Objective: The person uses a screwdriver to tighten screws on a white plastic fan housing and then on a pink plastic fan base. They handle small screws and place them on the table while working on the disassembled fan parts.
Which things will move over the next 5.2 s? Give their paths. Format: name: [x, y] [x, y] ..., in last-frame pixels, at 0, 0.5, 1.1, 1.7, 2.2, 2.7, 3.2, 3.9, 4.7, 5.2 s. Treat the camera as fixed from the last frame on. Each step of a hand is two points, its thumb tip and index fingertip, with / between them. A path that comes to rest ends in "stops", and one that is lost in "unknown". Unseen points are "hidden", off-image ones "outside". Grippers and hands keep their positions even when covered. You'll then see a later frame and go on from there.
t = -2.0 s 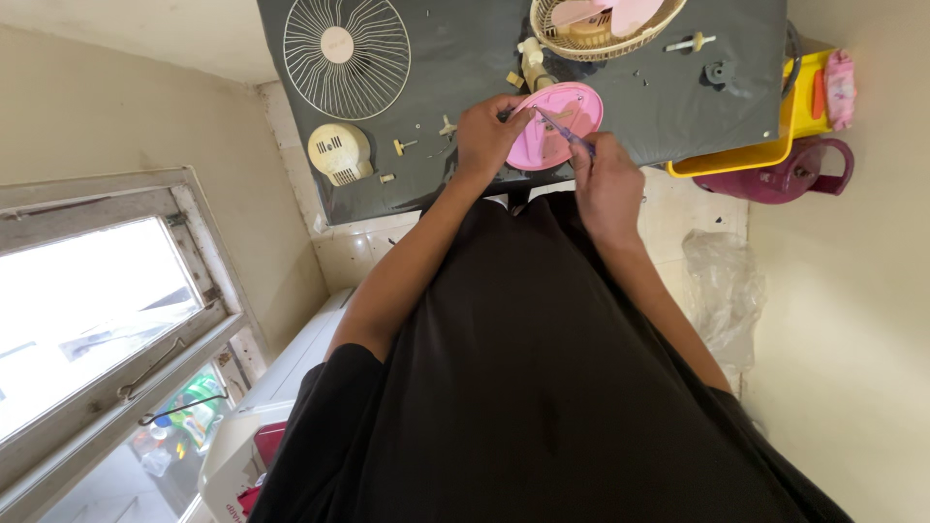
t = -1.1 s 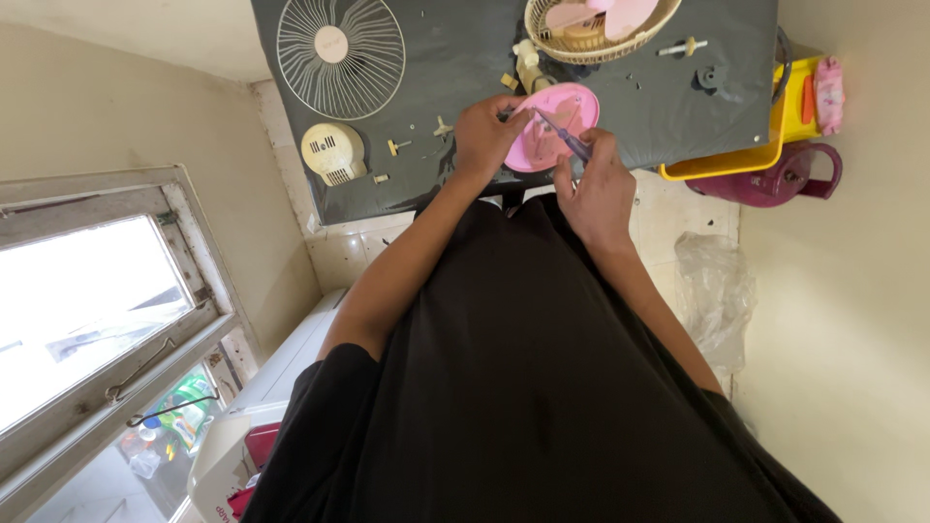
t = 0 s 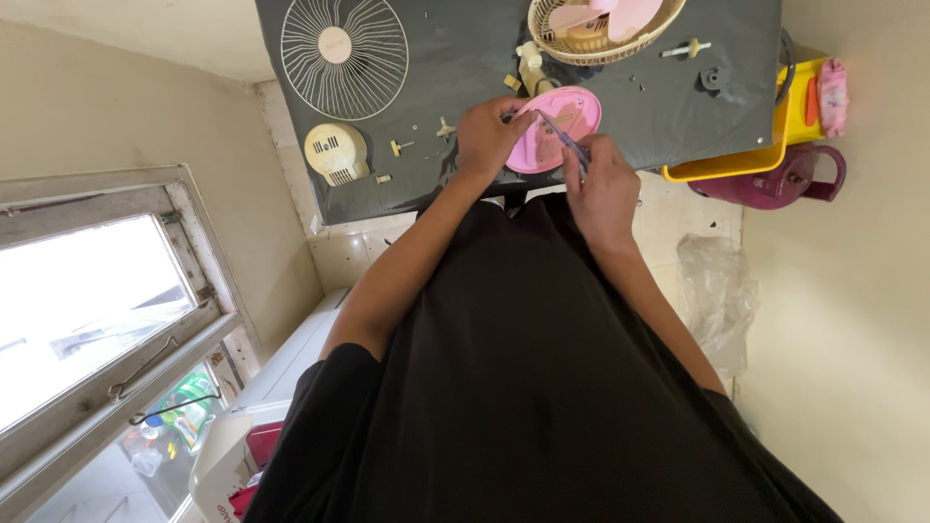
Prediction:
purple-handled screwdriver: [568, 141] [567, 140] [568, 144] [567, 144] [567, 147] [568, 147] [563, 141] [507, 69] outside outside
pink plastic fan base: [552, 129] [552, 129] [554, 129] [554, 130] [552, 134] [545, 132] [540, 133] [522, 123] stops
left hand: [534, 115]/[526, 104] [534, 112]/[526, 101] [538, 114]/[530, 103] [542, 113]/[532, 101] [537, 118]/[531, 105] [521, 118]/[517, 105] [507, 122]/[501, 99] [450, 112]/[447, 82] [429, 68]/[423, 38] [423, 25]/[415, 6]
right hand: [568, 149]/[584, 148] [567, 151]/[582, 155] [563, 152]/[579, 153] [564, 152]/[578, 152] [565, 153]/[578, 153] [570, 155]/[580, 149] [573, 156]/[577, 138] [521, 80]/[517, 58] [484, 4]/outside outside

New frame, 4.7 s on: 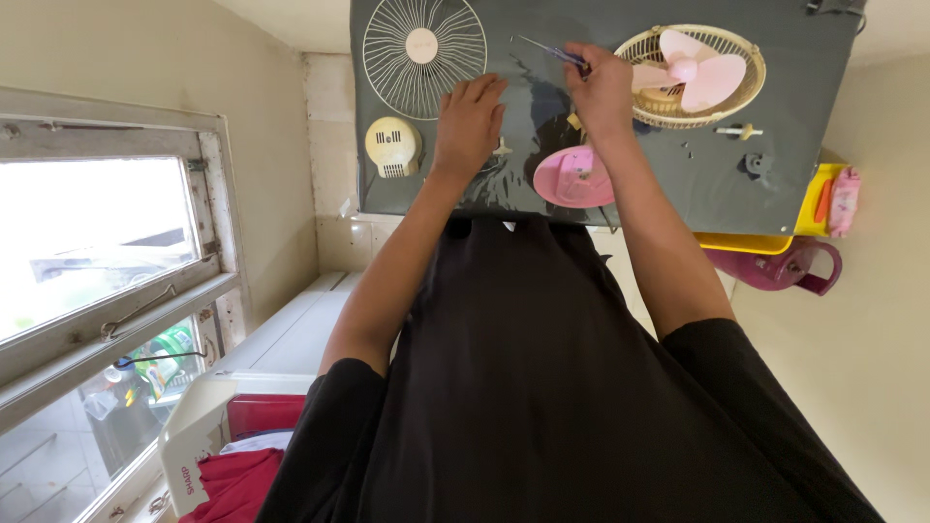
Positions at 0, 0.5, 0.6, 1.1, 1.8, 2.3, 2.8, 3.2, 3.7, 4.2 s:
purple-handled screwdriver: [559, 54] [560, 42] [561, 42] [560, 38] [581, 38] [578, 50] [583, 53] [580, 61] [588, 95] [609, 177]
small metal screw: hidden hidden hidden hidden hidden hidden hidden hidden [516, 79] [530, 149]
left hand: [501, 108]/[503, 81] [502, 66]/[500, 46] [504, 54]/[498, 39] [508, 36]/[500, 36] [489, 37]/[492, 29] [491, 19]/[494, 14] [475, 5]/outside [478, 11]/[481, 7] [523, 84]/[518, 78] [535, 158]/[534, 139]
right hand: [567, 64]/[570, 44] [565, 49]/[567, 31] [568, 50]/[568, 32] [569, 50]/[571, 33] [587, 52]/[590, 31] [583, 65]/[589, 43] [587, 66]/[593, 44] [584, 73]/[588, 53] [598, 113]/[605, 93] [623, 192]/[627, 177]

